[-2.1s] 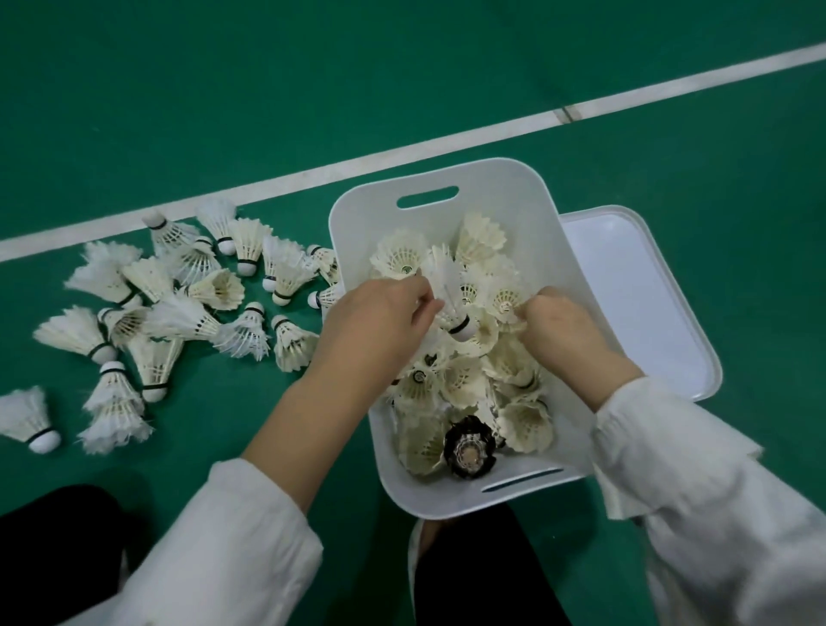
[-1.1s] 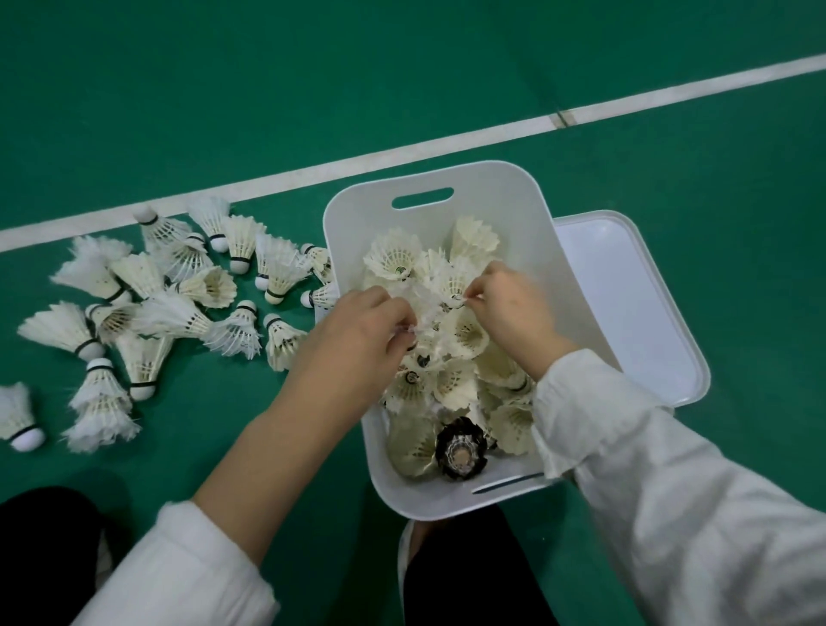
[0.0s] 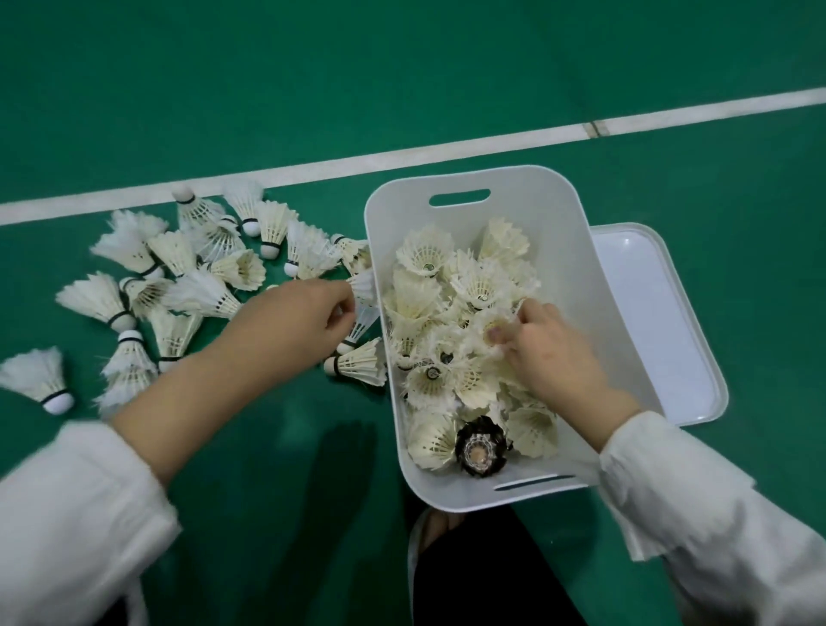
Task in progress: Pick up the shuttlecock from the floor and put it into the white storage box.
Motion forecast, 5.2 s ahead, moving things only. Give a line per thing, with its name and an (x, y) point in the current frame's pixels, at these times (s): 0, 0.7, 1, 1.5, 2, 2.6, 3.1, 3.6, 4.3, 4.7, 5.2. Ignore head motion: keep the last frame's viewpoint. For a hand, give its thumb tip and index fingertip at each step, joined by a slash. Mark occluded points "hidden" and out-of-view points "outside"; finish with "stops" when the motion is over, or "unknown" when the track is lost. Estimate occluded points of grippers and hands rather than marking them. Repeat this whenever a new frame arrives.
ragged white shuttlecock: (261, 314) (261, 314) (260, 315) (218, 360) (220, 357) (218, 358) (223, 359) (229, 319) (579, 271) (550, 296) (544, 310)
frayed shuttlecock with purple dot: (125, 394) (125, 394) (125, 394) (139, 389) (33, 399) (128, 366) (139, 370) (128, 357) hidden hidden hidden
shuttlecock with green dot: (129, 355) (129, 355) (129, 355) (129, 355) (129, 355) (122, 323) (137, 325) (143, 320) (447, 233) (463, 366) (479, 372)
left hand: (353, 307)/(351, 312) (84, 344)/(72, 354) (100, 398)/(84, 404) (113, 403)/(110, 388) (10, 391)/outside (131, 379)/(99, 334) (140, 385)/(122, 334) (107, 327)/(115, 329) (458, 218)/(405, 245) (464, 342)/(468, 334) (473, 345)/(471, 348)
right hand: (503, 338)/(489, 324) (237, 321)/(243, 313) (258, 326)/(267, 317) (211, 364)/(221, 367) (206, 356)/(221, 359) (206, 354)/(222, 357) (219, 357)/(230, 361) (222, 320)/(235, 322) (598, 295)/(590, 292) (571, 318)/(574, 334) (559, 336)/(545, 319)

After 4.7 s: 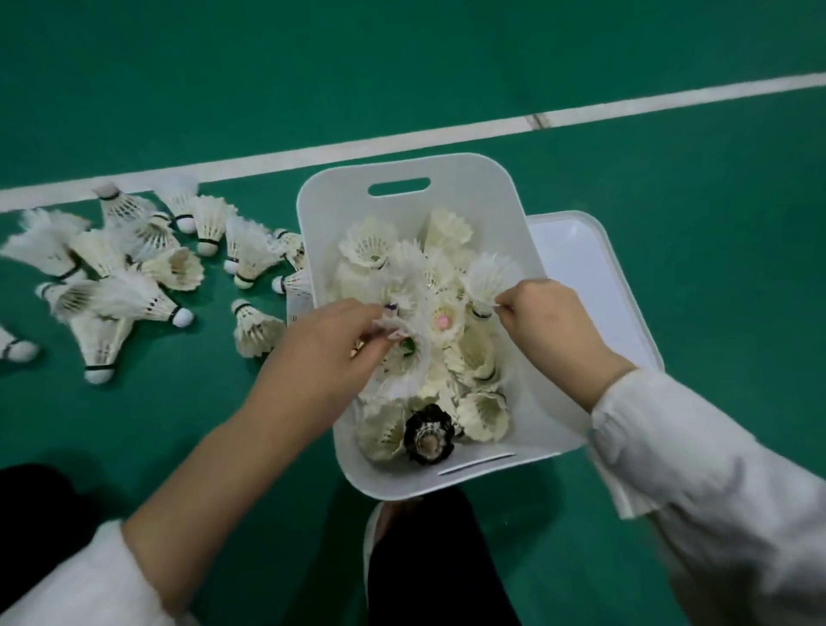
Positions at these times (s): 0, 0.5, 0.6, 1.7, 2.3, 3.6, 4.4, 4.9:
ragged white shuttlecock: (489, 281) (484, 295) stops
frayed shuttlecock with purple dot: hidden hidden hidden (414, 363) (387, 430) hidden hidden hidden
shuttlecock with green dot: (403, 355) (421, 360) (420, 358) (472, 359) stops
white shuttlecock with blue dot: outside outside outside outside outside outside (10, 424) (12, 441)
cream feather shuttlecock: (14, 346) (14, 346) (14, 346) (14, 346) (14, 346) (14, 346) (14, 346) outside
cream feather shuttlecock: (99, 346) (99, 346) (99, 346) (99, 346) (99, 346) (66, 349) (24, 428) (20, 455)
left hand: (395, 329)/(401, 321) (406, 331)/(407, 336) (409, 327)/(408, 335) (389, 350)/(399, 344) (365, 311)/(346, 316) outside outside outside
right hand: (508, 302)/(513, 317) (496, 319)/(485, 304) (495, 304)/(488, 294) (494, 328)/(503, 323) (400, 395)/(412, 411) (40, 336)/(49, 308) (40, 370)/(19, 341) (37, 455)/(52, 426)

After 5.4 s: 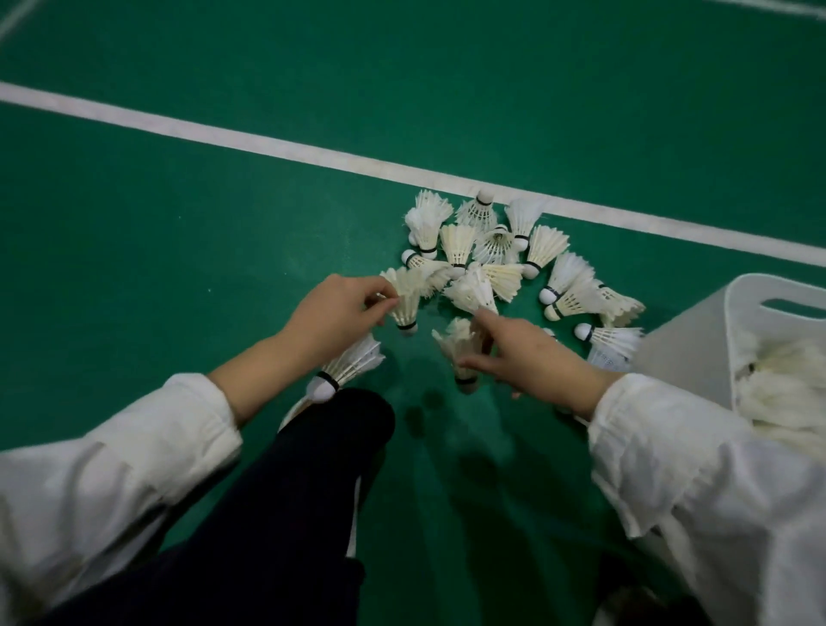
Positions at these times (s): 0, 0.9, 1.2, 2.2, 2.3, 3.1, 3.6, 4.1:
white shuttlecock with blue dot: (346, 367) (679, 427) (665, 414) (757, 367) (753, 369) (745, 368) (731, 381) (769, 396)
cream feather shuttlecock: (405, 298) outside outside (751, 428) (730, 429) (744, 432) stops
cream feather shuttlecock: (461, 350) (808, 499) (714, 465) (729, 476) (729, 476) (729, 476) (729, 476) hidden
left hand: (398, 297)/(397, 298) outside outside outside (805, 385)/(809, 378) (816, 388)/(811, 379) (719, 373)/(725, 367) (597, 422)/(609, 395)
right hand: (455, 361)/(468, 343) outside/(808, 493) (714, 485)/(695, 476) (754, 444)/(753, 444) (732, 450)/(732, 445) (818, 394)/(806, 372) (783, 401)/(780, 405) (743, 390)/(735, 390)

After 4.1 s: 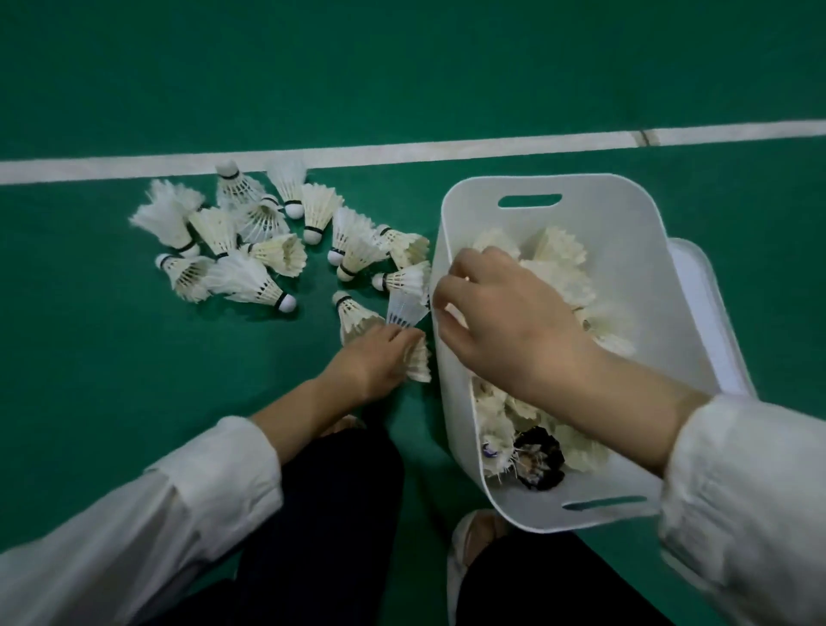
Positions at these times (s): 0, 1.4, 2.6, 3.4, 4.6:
cream feather shuttlecock: (413, 358) (360, 348) (350, 329) (439, 195) hidden
cream feather shuttlecock: (355, 316) (355, 316) (249, 328) (269, 293) (473, 363)
white feather shuttlecock: (250, 281) (250, 281) (250, 281) (336, 169) (583, 286)
left hand: (404, 370)/(413, 338) (300, 374)/(297, 358) (214, 277)/(215, 262) (305, 178)/(306, 183) (586, 289)/(580, 290)
right hand: (444, 306)/(448, 307) (362, 350)/(366, 354) (355, 330)/(357, 333) (442, 180)/(444, 198) (581, 323)/(591, 280)

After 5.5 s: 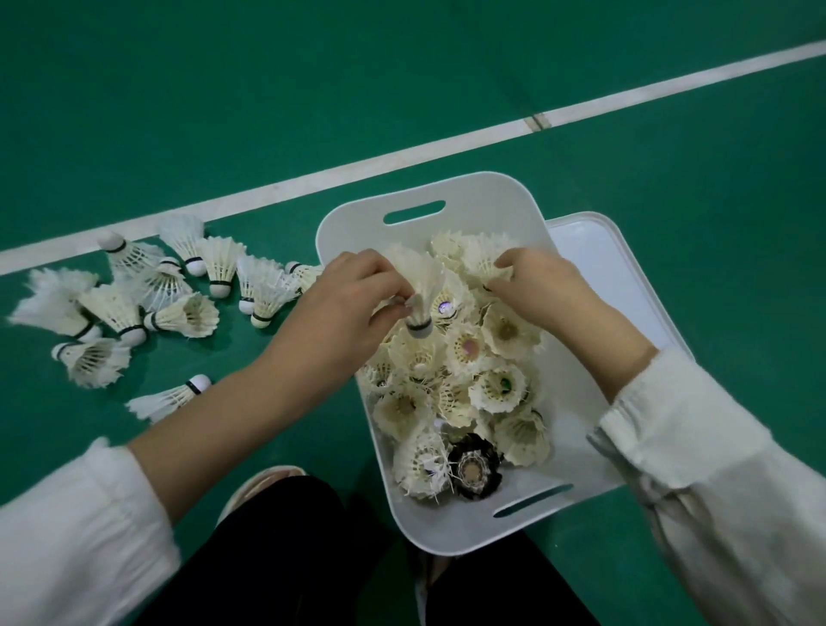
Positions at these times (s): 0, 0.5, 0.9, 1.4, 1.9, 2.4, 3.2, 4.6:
cream feather shuttlecock: (416, 290) (449, 318) (452, 396) (458, 404) stops
narrow white shuttlecock: (169, 400) (169, 400) (169, 400) (169, 400) (169, 400) (165, 392) hidden (296, 369)
bluish plastic shuttlecock: (313, 356) (313, 356) (313, 356) (313, 356) (297, 360) (282, 365) (240, 346) (374, 290)
yellowish feather shuttlecock: (185, 316) (185, 316) (185, 316) (185, 316) (185, 316) (185, 316) (187, 317) (344, 240)
left hand: (403, 308)/(406, 299) (429, 316)/(424, 309) (350, 324)/(344, 327) (253, 378)/(251, 381) (130, 418)/(119, 440) (148, 404)/(155, 404) (154, 341)/(185, 292) (335, 263)/(332, 261)
right hand: (497, 276)/(500, 271) (468, 341)/(461, 344) (472, 412)/(456, 407) (442, 364)/(428, 352) (265, 361)/(271, 352) (281, 372)/(299, 334) (250, 343)/(255, 356) (377, 300)/(376, 306)

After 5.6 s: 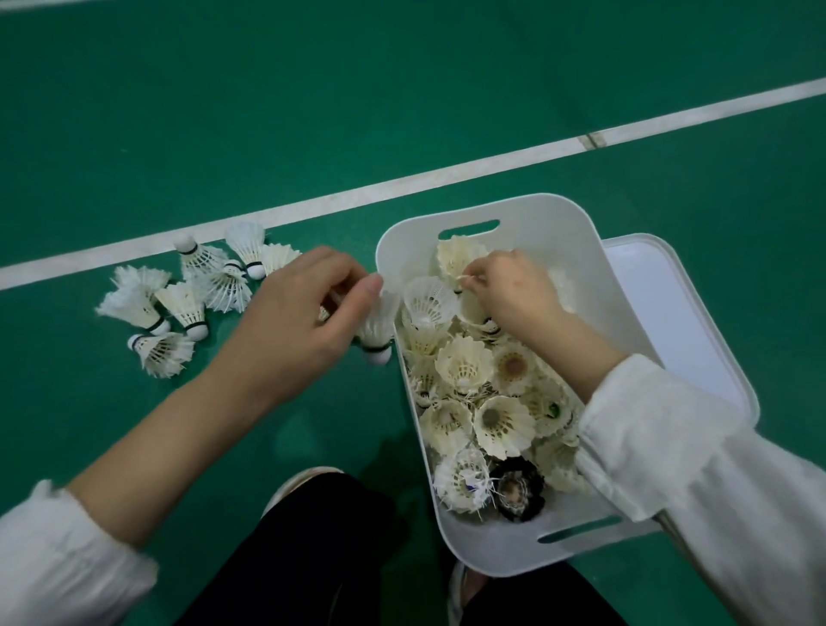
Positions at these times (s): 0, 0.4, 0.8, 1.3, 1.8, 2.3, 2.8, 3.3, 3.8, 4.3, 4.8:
narrow white shuttlecock: (377, 323) (391, 283) (474, 297) (453, 364) hidden hidden hidden hidden hidden (414, 377) hidden
worn feather shuttlecock: (161, 352) (161, 352) (161, 352) (161, 352) (167, 348) (218, 342) (248, 343) (256, 336) (268, 327) (402, 245) (523, 352)
white feather shuttlecock: (132, 308) (132, 308) (132, 308) (132, 308) (132, 308) (132, 308) (136, 307) (160, 333) (176, 359) (216, 390) (383, 440)
cream feather shuttlecock: (185, 307) (185, 307) (185, 307) (185, 307) (185, 307) (185, 307) (185, 307) (185, 307) (192, 322) (300, 276) (478, 348)
left hand: (381, 279)/(371, 297) (379, 296)/(376, 292) (410, 291)/(419, 266) (344, 356)/(347, 357) (173, 364)/(162, 342) (177, 348)/(180, 365) (112, 298)/(88, 282) (146, 338)/(130, 338) (170, 310)/(164, 309) (257, 299)/(269, 295) (472, 361)/(467, 358)
right hand: (461, 271)/(464, 276) (478, 278)/(464, 233) (490, 311)/(495, 314) (472, 381)/(458, 360) (233, 350)/(243, 350) (196, 395)/(197, 355) (220, 359)/(232, 360) (226, 347)/(236, 350) (244, 336)/(252, 342) (391, 279)/(392, 278) (525, 379)/(520, 375)

